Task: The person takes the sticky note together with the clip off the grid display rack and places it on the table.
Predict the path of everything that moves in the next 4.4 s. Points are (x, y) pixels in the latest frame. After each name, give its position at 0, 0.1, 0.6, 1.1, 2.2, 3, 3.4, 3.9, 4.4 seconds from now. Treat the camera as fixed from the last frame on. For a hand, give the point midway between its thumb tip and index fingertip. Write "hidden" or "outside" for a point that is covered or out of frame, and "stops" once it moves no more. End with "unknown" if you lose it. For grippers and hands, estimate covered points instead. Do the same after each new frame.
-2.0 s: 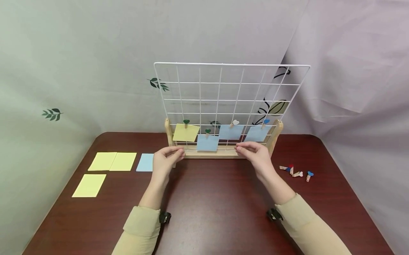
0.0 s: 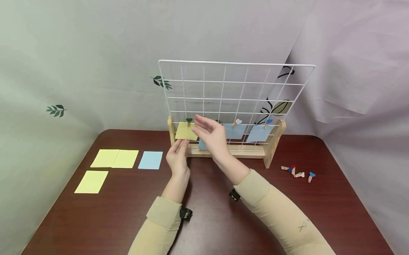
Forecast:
wooden clip with green heart: (189, 122) (189, 122) (189, 122) (189, 122) (189, 122) (190, 120) (191, 119) (194, 123) (196, 128)
right hand: (190, 122) (189, 121) (186, 120) (185, 119) (186, 117) (187, 114) (190, 115) (193, 118) (196, 123)

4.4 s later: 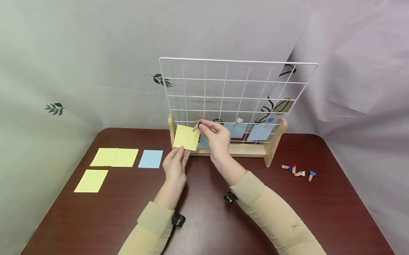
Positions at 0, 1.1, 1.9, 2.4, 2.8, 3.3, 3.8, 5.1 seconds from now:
yellow sticky note: (187, 138) (184, 150) (176, 157) (167, 163) (157, 167) (144, 171) (137, 175) (121, 178)
wooden clip with green heart: (197, 127) (213, 136) (228, 144) (239, 149) (246, 152) (253, 157) (261, 161) (273, 169)
left hand: (180, 146) (176, 159) (165, 167) (157, 172) (146, 178) (130, 183) (127, 184) (106, 187)
right hand: (197, 122) (213, 133) (229, 141) (241, 147) (248, 150) (255, 156) (264, 159) (276, 166)

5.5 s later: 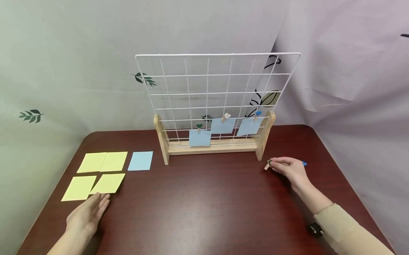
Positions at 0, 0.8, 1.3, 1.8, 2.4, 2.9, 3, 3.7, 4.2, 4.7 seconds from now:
wooden clip with green heart: (268, 165) (280, 167) stops
left hand: (93, 194) (90, 198) (89, 201) (92, 199) (106, 188) (118, 181) (122, 180) (144, 171) (158, 167) (169, 165)
right hand: (269, 162) (280, 166) (283, 167) (286, 166) (286, 162) (282, 158) (281, 157) (270, 156) (264, 156) (257, 157)

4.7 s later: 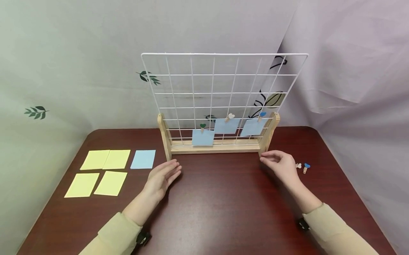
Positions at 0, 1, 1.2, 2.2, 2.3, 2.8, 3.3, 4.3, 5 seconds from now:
left hand: (171, 164) (181, 154) (183, 151) (188, 143) (188, 142) (189, 140) (189, 139) (190, 136) (188, 136)
right hand: (261, 158) (244, 152) (239, 150) (215, 140) (213, 139) (205, 134) (202, 132) (199, 129) (198, 126)

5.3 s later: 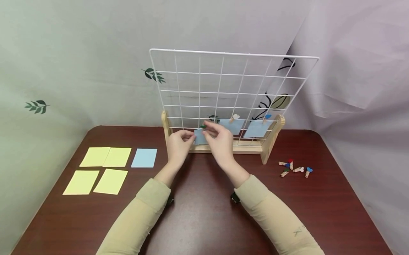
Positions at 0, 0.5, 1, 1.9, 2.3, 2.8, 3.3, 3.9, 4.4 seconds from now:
blue sticky note: (201, 137) (202, 136) (202, 137) (203, 139) (203, 140) (203, 143) (203, 146) (206, 149) (204, 152)
wooden clip with green heart: (204, 127) (204, 127) (204, 127) (205, 126) (209, 127) (210, 131) (211, 137) (219, 142) (225, 145)
left hand: (192, 135) (192, 134) (192, 134) (192, 136) (189, 138) (188, 141) (189, 144) (191, 147) (189, 150)
right hand: (200, 126) (200, 126) (200, 124) (203, 122) (207, 123) (210, 128) (211, 134) (219, 139) (225, 143)

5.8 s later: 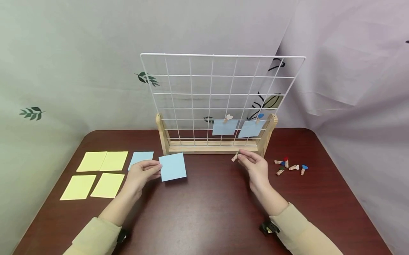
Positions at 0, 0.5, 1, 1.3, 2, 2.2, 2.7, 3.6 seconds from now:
blue sticky note: (173, 167) (164, 171) (155, 174) (149, 177) (140, 182) (138, 183) stops
wooden clip with green heart: (235, 157) (241, 160) (247, 163) (251, 165) (262, 169) (265, 170) (273, 172) (289, 177)
left hand: (157, 167) (148, 171) (138, 174) (132, 177) (122, 180) (120, 181) stops
right hand: (237, 154) (241, 157) (247, 160) (251, 162) (264, 165) (267, 166) (274, 168) (289, 174)

